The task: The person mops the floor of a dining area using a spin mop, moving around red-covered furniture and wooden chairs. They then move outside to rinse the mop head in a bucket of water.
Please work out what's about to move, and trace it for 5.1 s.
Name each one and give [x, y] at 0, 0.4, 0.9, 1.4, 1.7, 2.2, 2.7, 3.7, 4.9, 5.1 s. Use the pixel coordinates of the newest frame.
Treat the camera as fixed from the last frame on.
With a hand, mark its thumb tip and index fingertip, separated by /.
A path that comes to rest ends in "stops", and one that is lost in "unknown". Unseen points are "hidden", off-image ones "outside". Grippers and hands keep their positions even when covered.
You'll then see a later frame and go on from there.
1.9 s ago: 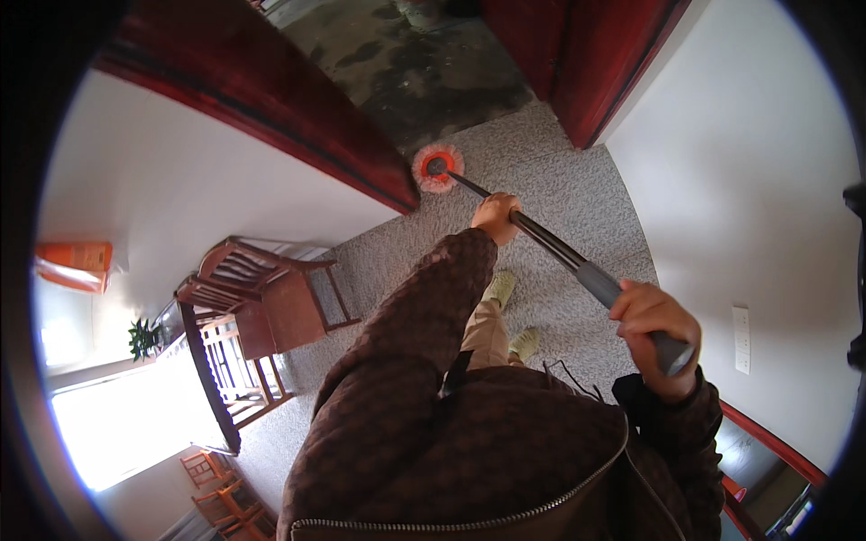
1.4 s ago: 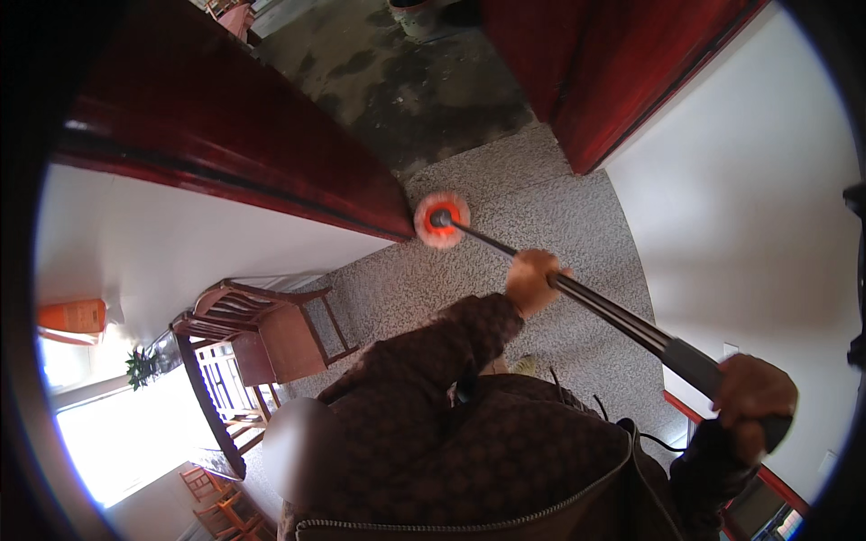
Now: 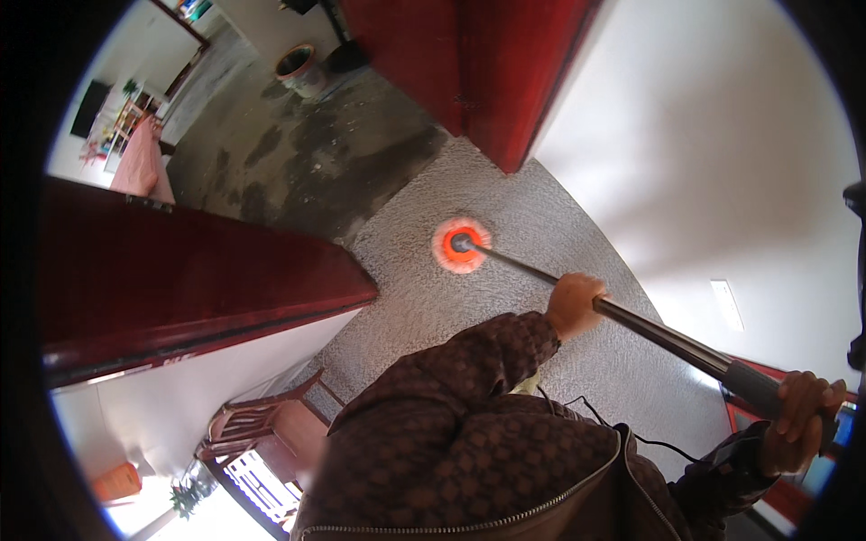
spin mop with orange head and steel handle: [606, 308] [647, 244] [588, 270] [525, 399] [462, 428] [610, 422] [669, 313] [695, 429] [696, 435] [691, 426]
left hand: [611, 296]/[591, 300] [633, 236]/[627, 238] [589, 258]/[576, 261] [533, 346]/[518, 354] [456, 377]/[452, 378] [584, 378]/[579, 375] [642, 292]/[634, 287] [672, 424]/[672, 418] [664, 429]/[665, 421] [659, 422]/[657, 414]
right hand: [807, 420]/[815, 395] [777, 342]/[781, 330] [808, 362]/[816, 323] [754, 469]/[762, 459] [598, 512]/[597, 521] [718, 516]/[724, 513] [727, 449]/[738, 443] [698, 530]/[705, 527] outside/[731, 538] unknown

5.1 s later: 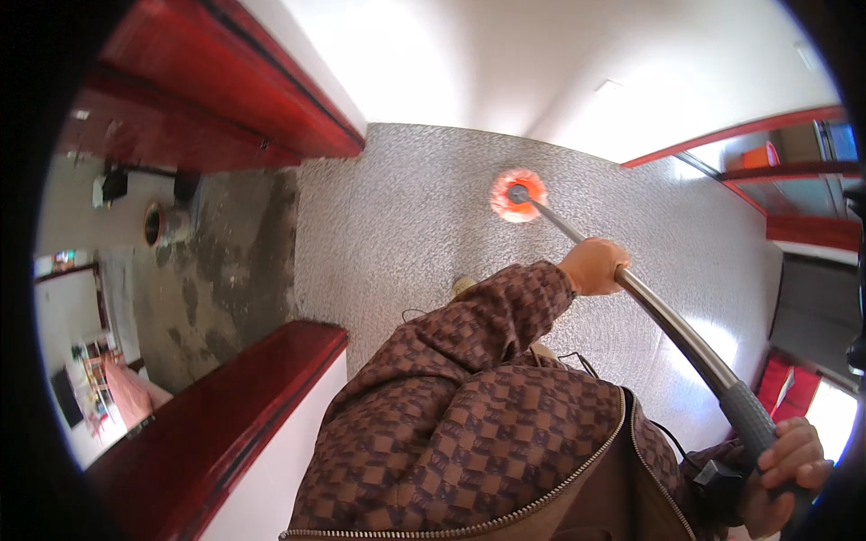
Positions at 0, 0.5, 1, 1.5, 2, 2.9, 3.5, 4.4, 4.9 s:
spin mop with orange head and steel handle: [631, 283] [395, 244] [525, 267] [334, 297] [336, 350] [443, 442] [493, 495] [518, 539] [543, 512]
left hand: [621, 279]/[611, 272] [419, 218]/[407, 227] [542, 252]/[530, 251] [361, 251]/[357, 259] [375, 284]/[375, 303] [427, 385]/[426, 390] [488, 436]/[482, 442] [498, 490]/[499, 497] [523, 468]/[515, 481]
right hand: [788, 506]/[795, 475] [560, 354]/[571, 349] unknown

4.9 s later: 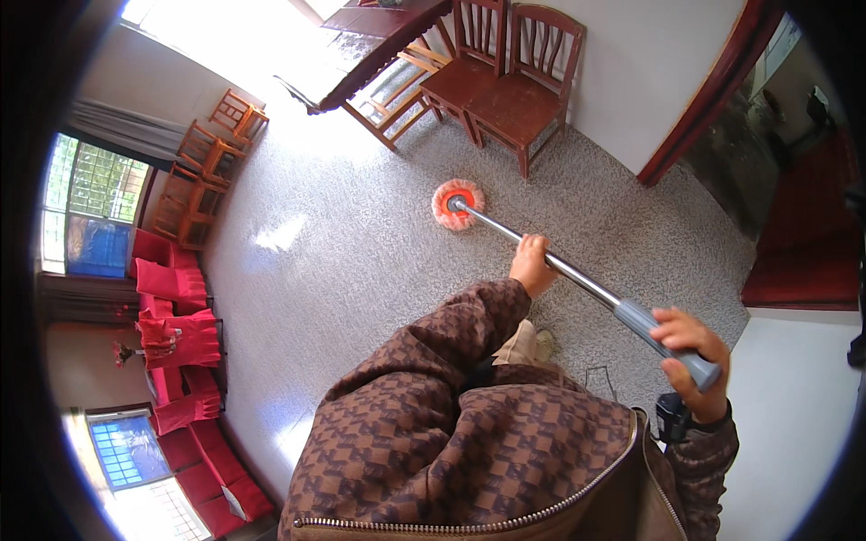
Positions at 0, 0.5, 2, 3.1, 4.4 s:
spin mop with orange head and steel handle: [558, 264] [569, 282] [394, 262] [550, 342] [547, 516]
left hand: [555, 265]/[548, 247] [563, 282]/[565, 272] [419, 261]/[424, 259] [569, 328]/[579, 318] [553, 486]/[556, 481]
right hand: [669, 365]/[674, 341] [693, 398]/[714, 392] [384, 355]/[387, 351] [474, 458]/[476, 459] outside

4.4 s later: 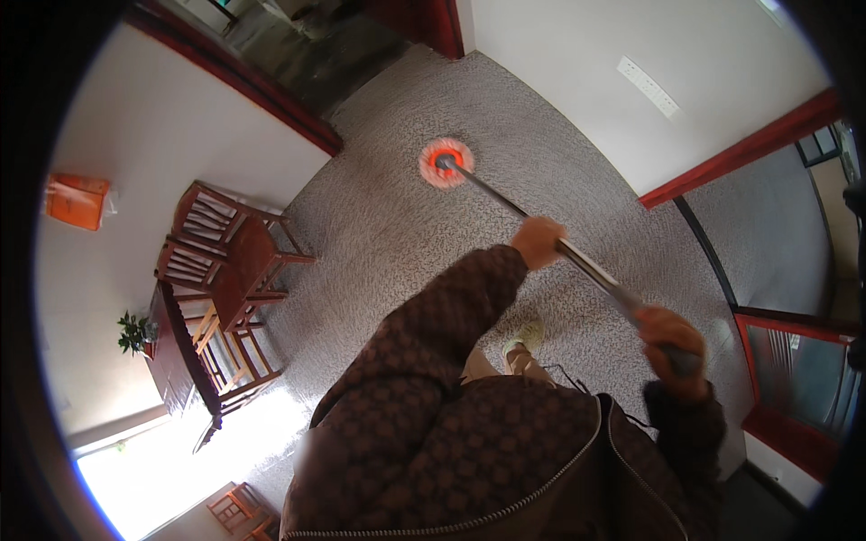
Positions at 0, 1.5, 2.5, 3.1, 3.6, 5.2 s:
spin mop with orange head and steel handle: [570, 252] [627, 139] [711, 251] [637, 217] [553, 262] [513, 274]
left hand: [560, 249]/[553, 245] [617, 162]/[613, 156] [686, 277]/[689, 271] [623, 223]/[623, 220] [612, 293]/[610, 288] [571, 287]/[566, 282]
right hand: [646, 353]/[647, 338] [710, 196]/[713, 193] [794, 344]/[790, 344] [818, 343]/[811, 340] [725, 341]/[722, 347] [780, 186]/[769, 185]

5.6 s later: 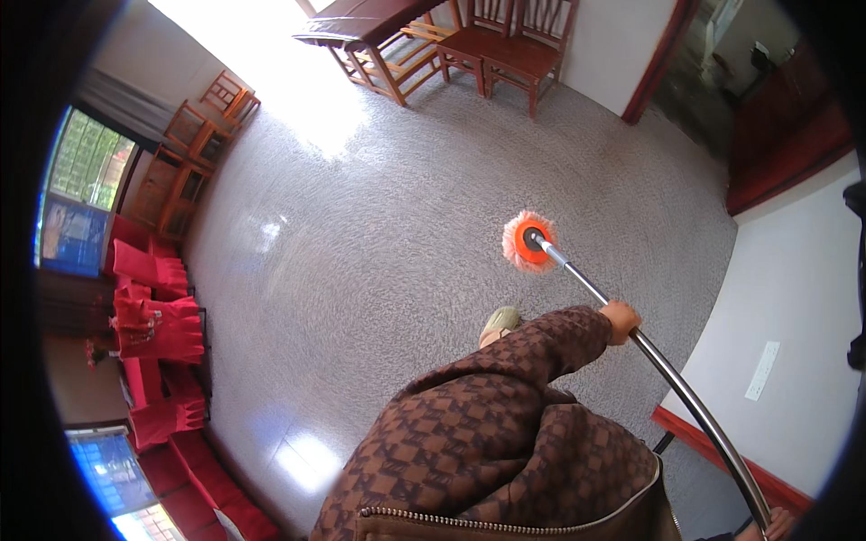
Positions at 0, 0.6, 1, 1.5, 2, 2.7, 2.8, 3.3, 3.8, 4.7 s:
spin mop with orange head and steel handle: [640, 339] [569, 289] [521, 246] [608, 425] [654, 527] [711, 530] [718, 527] [727, 536] [744, 510] hidden
left hand: [628, 338]/[631, 334] [574, 306]/[580, 303] [506, 254]/[508, 241] [571, 373]/[572, 367] [631, 470]/[632, 465] [683, 479]/[681, 474] [687, 481]/[686, 476] [686, 502]/[687, 494] [725, 524]/[725, 522] unknown

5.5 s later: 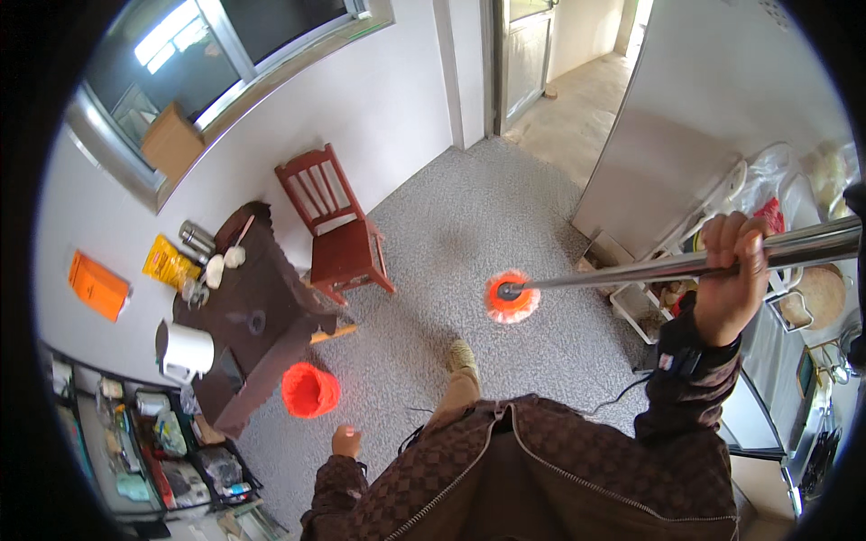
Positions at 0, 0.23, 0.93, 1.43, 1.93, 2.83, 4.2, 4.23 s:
spin mop with orange head and steel handle: [649, 272] [606, 134] [583, 39] [595, 26] [641, 46] [681, 47] [688, 24] [688, 24]
left hand: [358, 432]/[355, 434] [356, 365]/[351, 365] [406, 246]/[398, 246] [451, 126]/[447, 129] [512, 95]/[508, 96] [578, 57]/[575, 58] [613, 27]/[612, 28] [613, 27]/[613, 28]
right hand: [755, 234]/[742, 254] [696, 89]/[695, 117] [615, 15]/[615, 23] [624, 8]/[623, 15] [666, 38]/[666, 45] [699, 45]/[698, 49] [702, 20]/[702, 24] [702, 20]/[702, 23]

